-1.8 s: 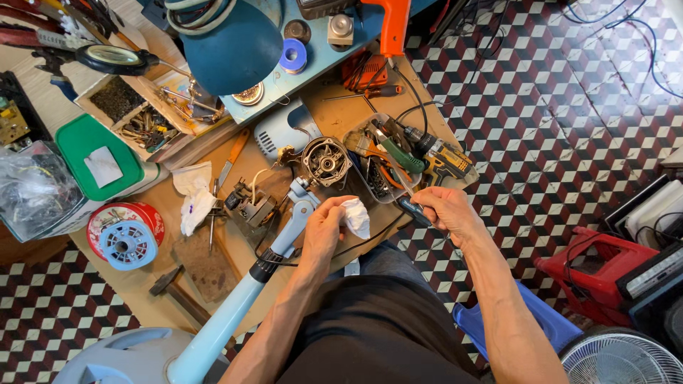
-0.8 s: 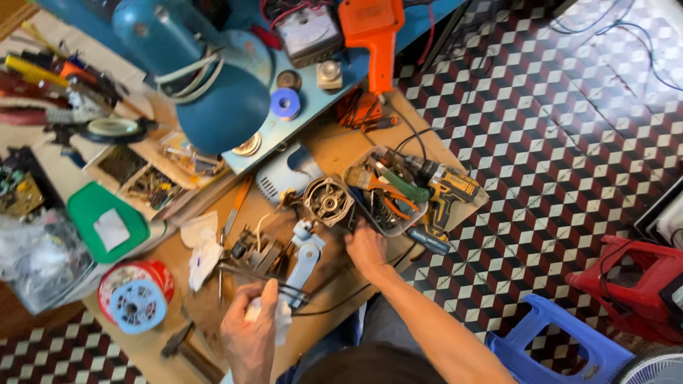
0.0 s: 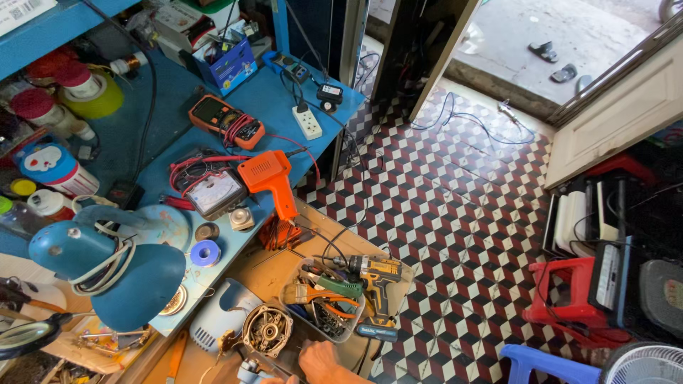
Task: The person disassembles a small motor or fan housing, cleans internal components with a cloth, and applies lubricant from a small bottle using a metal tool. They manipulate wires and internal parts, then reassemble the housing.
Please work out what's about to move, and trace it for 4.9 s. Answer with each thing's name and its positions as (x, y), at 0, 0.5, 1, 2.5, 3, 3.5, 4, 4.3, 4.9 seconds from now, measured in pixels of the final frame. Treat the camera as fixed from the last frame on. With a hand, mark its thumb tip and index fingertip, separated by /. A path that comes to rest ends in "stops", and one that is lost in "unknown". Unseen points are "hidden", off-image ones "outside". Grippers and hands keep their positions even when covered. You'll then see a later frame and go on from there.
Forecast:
small white tissue: outside (327, 331) (348, 316) (432, 308) (413, 312) (403, 313) (404, 294) (402, 295) (392, 308)
long metal tweezers: hidden hidden (439, 276) (499, 307) (463, 292) (441, 302) (465, 285) (436, 297) (430, 305)
left hand: (306, 362)/(297, 371) (344, 326)/(334, 317) (330, 306)/(341, 286) (405, 308)/(414, 284) (414, 308)/(409, 295) (396, 294)/(400, 285) (369, 284)/(374, 271) (370, 294)/(375, 279) (357, 305)/(362, 294)
right hand: (308, 363)/(311, 355) (358, 300)/(350, 296) (423, 264)/(405, 273) (461, 303)/(453, 294) (431, 305)/(423, 297) (420, 301)/(418, 289) (434, 283)/(428, 273) (400, 321)/(405, 278) (405, 313)/(398, 306)

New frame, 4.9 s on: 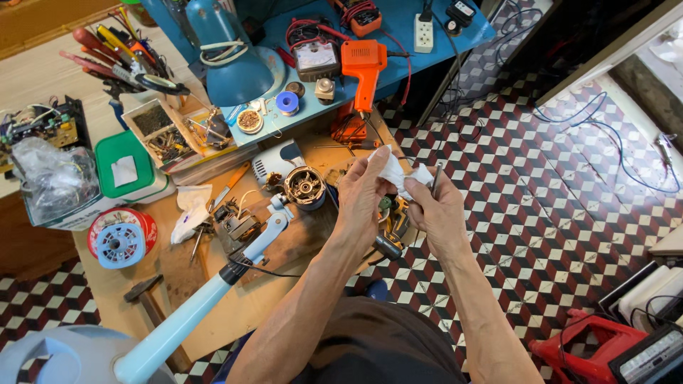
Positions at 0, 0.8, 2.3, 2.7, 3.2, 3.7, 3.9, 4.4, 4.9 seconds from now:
small white tissue: (403, 175) (318, 188) (253, 206) (240, 191) (221, 185) (210, 174) (212, 174) (210, 175) (244, 175)
long metal tweezers: (434, 187) (351, 192) (276, 190) (285, 187) (267, 169) (259, 165) (248, 167) (254, 167) (302, 168)
left hand: (380, 152)/(386, 157) (312, 196)/(325, 191) (249, 218)/(256, 216) (227, 202)/(236, 200) (204, 195)/(217, 190) (205, 189)/(211, 183) (207, 186)/(213, 180) (205, 183)/(210, 173) (235, 177)/(240, 165)
right hand: (411, 182)/(408, 178) (333, 197)/(326, 197) (255, 202)/(261, 203) (297, 151)/(288, 172) (268, 170)/(270, 162) (259, 167)/(259, 157) (250, 172)/(252, 160) (254, 170)/(255, 160) (303, 162)/(302, 161)

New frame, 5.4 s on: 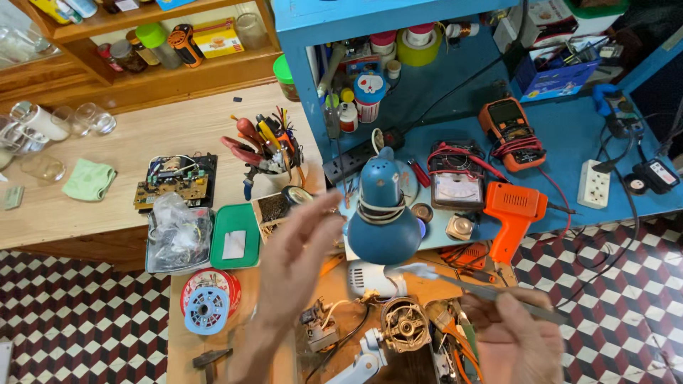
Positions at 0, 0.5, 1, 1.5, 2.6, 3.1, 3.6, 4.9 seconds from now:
small white tissue: (418, 271) (482, 238) (472, 252) (496, 218) (349, 298) (354, 301) (358, 321) (350, 303)
long metal tweezers: (496, 295) (553, 261) (535, 270) (565, 240) hidden hidden hidden hidden
small clear plastic bottle: hidden hidden hidden (456, 41) (379, 373) outside outside (371, 364)
yellow bottle cap: (347, 95) (373, 78) (407, 57) (450, 30) outside outside outside (322, 381)
left hand: (336, 225)/(336, 192) (366, 90)/(372, 81) (358, 93)/(361, 86) (436, 50)/(447, 22) outside/(351, 383) outside outside outside/(324, 368)
right hand: (507, 301)/(519, 296) (569, 259)/(563, 257) (551, 260)/(533, 268) (575, 243)/(569, 246) (422, 336)/(406, 324) (415, 350)/(400, 335) (420, 368)/(406, 345) (411, 331)/(401, 321)

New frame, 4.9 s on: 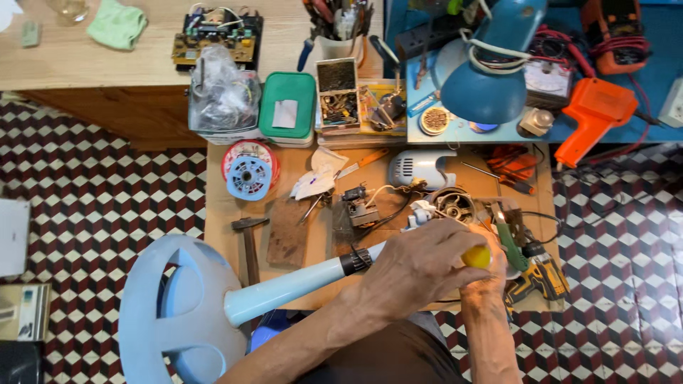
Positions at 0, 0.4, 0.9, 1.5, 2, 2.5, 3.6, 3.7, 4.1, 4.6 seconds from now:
small white tissue: (423, 208) (434, 206) (454, 204) (479, 201) (461, 182) (509, 200) (476, 220) (475, 220) (474, 220) (400, 210)
long metal tweezers: hidden hidden (489, 222) (513, 224) (497, 206) (586, 240) (513, 235) (512, 234) (514, 239) (453, 231)
small clear plastic bottle: (475, 257) (482, 255) (502, 246) (532, 253) (512, 234) (442, 213) (431, 206) (431, 205) (432, 206) (372, 214)
yellow bottle cap: (476, 257) (481, 253) (471, 182) (423, 123) (434, 130) stops
left hand: (483, 279)/(477, 245) (509, 279)/(501, 220) (489, 200)/(466, 179) (431, 131)/(423, 118) (498, 246)/(495, 198) (439, 234)/(436, 190) (406, 216)/(419, 178) (409, 216)/(420, 177) (408, 221)/(416, 182) (371, 232)/(358, 196)
right hand: (491, 237)/(479, 228) (491, 234)/(479, 228) (512, 226)/(505, 222) (532, 228)/(527, 230) (523, 216)/(513, 213) (592, 237)/(598, 236) (486, 223)/(492, 222) (487, 222)/(492, 222) (486, 226)/(493, 225) (441, 223)/(448, 226)

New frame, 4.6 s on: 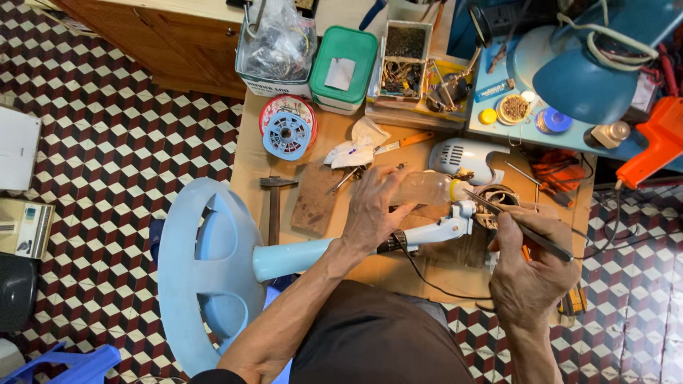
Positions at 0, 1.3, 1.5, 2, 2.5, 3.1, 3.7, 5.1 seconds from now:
small white tissue: (461, 191) (547, 219) (541, 215) (530, 206) (528, 208) (528, 203) hidden hidden
long metal tweezers: (518, 225) (615, 273) (598, 255) (573, 233) (562, 230) (557, 224) hidden hidden
small clear plastic bottle: (424, 189) (331, 120) (342, 121) stops
left hand: (412, 207)/(410, 167) (342, 135)/(321, 117) (361, 152)/(344, 137) (495, 241)/(505, 182) (498, 235)/(507, 188) (500, 236)/(507, 187) (495, 236)/(501, 188) (498, 241)/(499, 192)
right hand: (506, 215)/(513, 218) (621, 272)/(627, 280) (598, 247)/(605, 253) (566, 225)/(570, 229) (553, 221)/(555, 225) (544, 214)/(547, 217) (534, 224)/(529, 218) (524, 220)/(529, 224)

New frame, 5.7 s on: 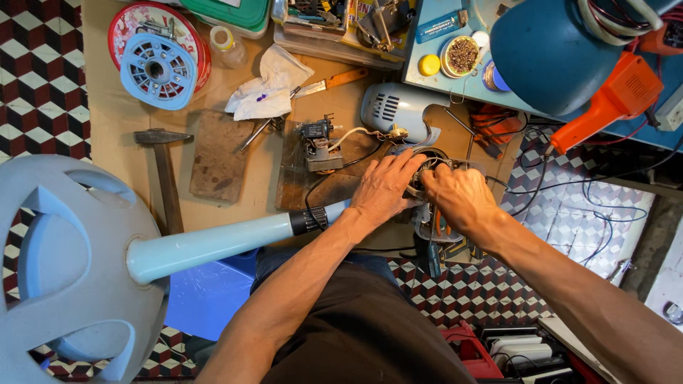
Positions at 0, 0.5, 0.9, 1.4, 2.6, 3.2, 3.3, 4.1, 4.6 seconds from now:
small white tissue: hidden hidden hidden hidden hidden (442, 182) (453, 186) (457, 212) (449, 181)
long metal tweezers: hidden hidden hidden (446, 178) hidden (466, 197) (474, 208) (464, 258) (461, 224)
left hand: (413, 204)/(421, 155) (415, 207)/(421, 156) (415, 206)/(422, 155) (419, 208)/(423, 155) (414, 206)/(422, 155) (413, 211)/(422, 155) (415, 219)/(419, 152) (453, 228)/(447, 216) (441, 195)/(428, 177)
right hand: (444, 186)/(438, 177) (446, 181)/(450, 188) (454, 188)/(445, 180) (443, 181)/(446, 194) (444, 190)/(454, 197) (477, 204)/(467, 204) (482, 212)/(470, 207) (477, 249)/(452, 237) (455, 226)/(467, 201)

